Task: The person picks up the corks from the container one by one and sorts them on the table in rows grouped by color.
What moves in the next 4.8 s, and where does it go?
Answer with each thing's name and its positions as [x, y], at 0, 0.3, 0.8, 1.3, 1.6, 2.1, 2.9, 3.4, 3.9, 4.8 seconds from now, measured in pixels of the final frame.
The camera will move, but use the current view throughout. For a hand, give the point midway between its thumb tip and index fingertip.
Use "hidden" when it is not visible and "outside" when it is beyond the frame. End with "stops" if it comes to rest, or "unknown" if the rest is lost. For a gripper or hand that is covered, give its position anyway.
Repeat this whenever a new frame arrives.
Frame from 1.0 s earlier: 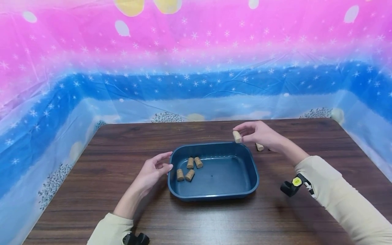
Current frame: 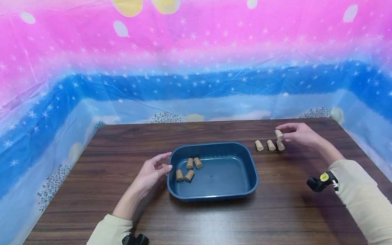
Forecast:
light beige cork: [279, 135] [286, 138] [291, 143] stops
right hand: [271, 132] [278, 135] [282, 141] [282, 142] [282, 142] [283, 139] [250, 130] [223, 141] [203, 152] [192, 164]

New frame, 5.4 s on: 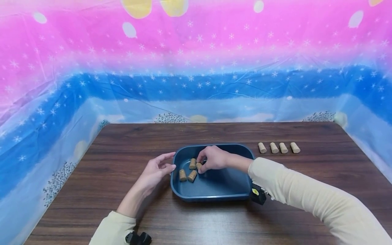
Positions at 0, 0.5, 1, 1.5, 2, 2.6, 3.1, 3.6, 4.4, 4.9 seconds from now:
brown cork: [200, 167] [201, 157] [215, 148] [234, 149] [251, 150] [265, 153] [267, 163] [267, 166] [266, 166] [264, 166]
right hand: [194, 165] [196, 156] [209, 147] [227, 148] [244, 147] [257, 151] [258, 160] [258, 162] stops

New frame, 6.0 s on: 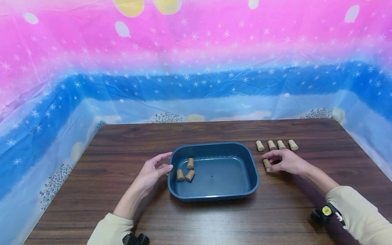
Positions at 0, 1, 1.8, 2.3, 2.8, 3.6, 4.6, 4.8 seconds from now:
brown cork: [190, 176] [190, 176] [190, 176] [190, 176] [190, 176] [190, 174] [208, 161] [212, 159]
right hand: [257, 161] [245, 150] [207, 162] [193, 168] [185, 172] [185, 172] [203, 159] [207, 157]

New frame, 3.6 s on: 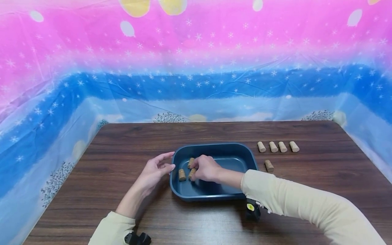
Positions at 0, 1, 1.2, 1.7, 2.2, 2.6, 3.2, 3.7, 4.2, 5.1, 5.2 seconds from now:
brown cork: [192, 174] [210, 161] [215, 159] [230, 155] [243, 154] [257, 152] [276, 157] [280, 164] stops
right hand: [187, 172] [205, 159] [209, 157] [225, 153] [237, 151] [251, 149] [266, 154] [271, 161] [271, 161] [270, 159] [271, 156]

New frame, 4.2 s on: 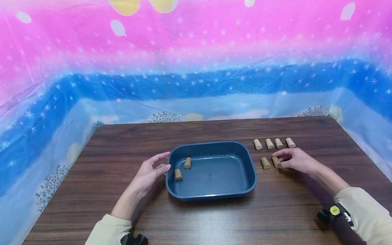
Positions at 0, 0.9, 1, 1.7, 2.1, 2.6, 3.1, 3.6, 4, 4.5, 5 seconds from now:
right hand: [268, 159] [266, 157] [268, 153] [248, 144] [227, 149] [203, 158] [184, 164] [174, 168] [172, 171] [171, 172] [175, 166]

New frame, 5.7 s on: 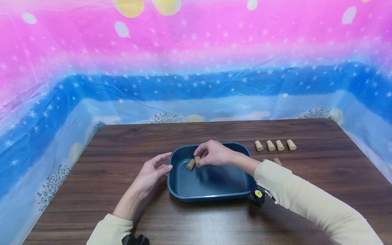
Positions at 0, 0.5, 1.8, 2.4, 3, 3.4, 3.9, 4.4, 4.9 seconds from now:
brown cork: [198, 161] [215, 155] [268, 144] [284, 153] [286, 161] [288, 162] stops
right hand: [194, 158] [211, 151] [262, 140] [276, 150] [278, 157] stops

